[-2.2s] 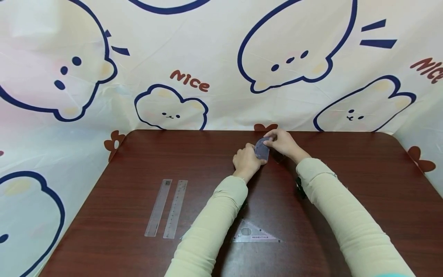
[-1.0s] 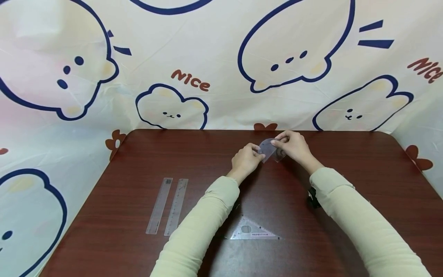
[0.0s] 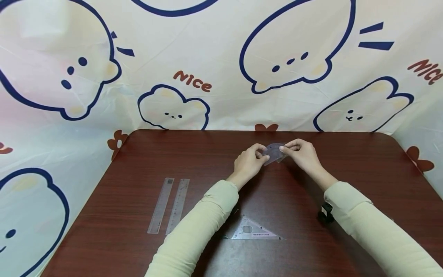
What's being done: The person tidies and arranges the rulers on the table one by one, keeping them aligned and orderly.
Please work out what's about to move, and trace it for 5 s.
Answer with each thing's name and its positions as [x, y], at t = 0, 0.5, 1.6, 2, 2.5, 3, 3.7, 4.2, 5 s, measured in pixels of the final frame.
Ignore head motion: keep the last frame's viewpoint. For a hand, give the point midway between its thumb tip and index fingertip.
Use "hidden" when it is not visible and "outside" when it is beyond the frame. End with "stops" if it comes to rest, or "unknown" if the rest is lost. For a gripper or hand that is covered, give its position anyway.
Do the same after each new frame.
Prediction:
purple-tinted solid protractor: [275, 153] [279, 156] [289, 169] [294, 172] [300, 183] [306, 191] [308, 203] [309, 212] [309, 224]
left hand: [264, 153] [268, 155] [278, 167] [282, 171] [287, 181] [293, 189] [296, 202] [295, 210] [296, 220]
right hand: [279, 147] [284, 151] [296, 167] [301, 171] [308, 181] [313, 189] [314, 201] [314, 210] [314, 222]

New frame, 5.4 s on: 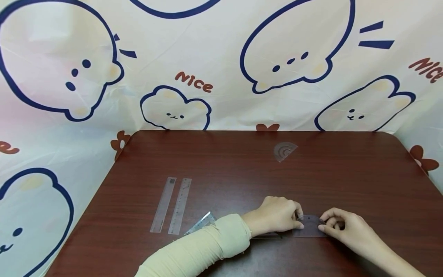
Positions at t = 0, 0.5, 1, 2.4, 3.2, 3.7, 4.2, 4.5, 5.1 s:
left hand: [297, 224] [297, 225] [296, 223] [279, 190] [272, 175] [273, 166] [271, 157] [271, 153] [273, 153]
right hand: [314, 225] [313, 227] [312, 226] [304, 197] [298, 171] [295, 158] [295, 150] [295, 147] [292, 146]

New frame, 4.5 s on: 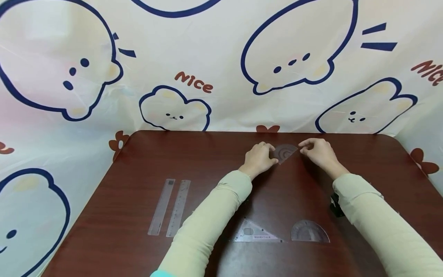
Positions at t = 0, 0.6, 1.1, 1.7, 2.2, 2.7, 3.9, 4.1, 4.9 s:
clear protractor with arc cutouts: [284, 152] [284, 152] [284, 152] [283, 152] [283, 152] [283, 150] [288, 152] [291, 153] [304, 165]
left hand: [272, 155] [273, 155] [274, 153] [275, 155] [274, 154] [274, 154] [276, 151] [277, 151] [290, 163]
right hand: [296, 149] [292, 147] [292, 147] [292, 146] [291, 145] [288, 140] [297, 150] [299, 151] [315, 164]

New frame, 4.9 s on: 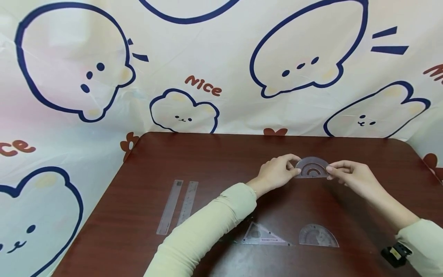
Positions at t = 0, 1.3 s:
clear protractor with arc cutouts: [312, 168] [338, 195]
left hand: [298, 166] [320, 194]
right hand: [323, 167] [349, 194]

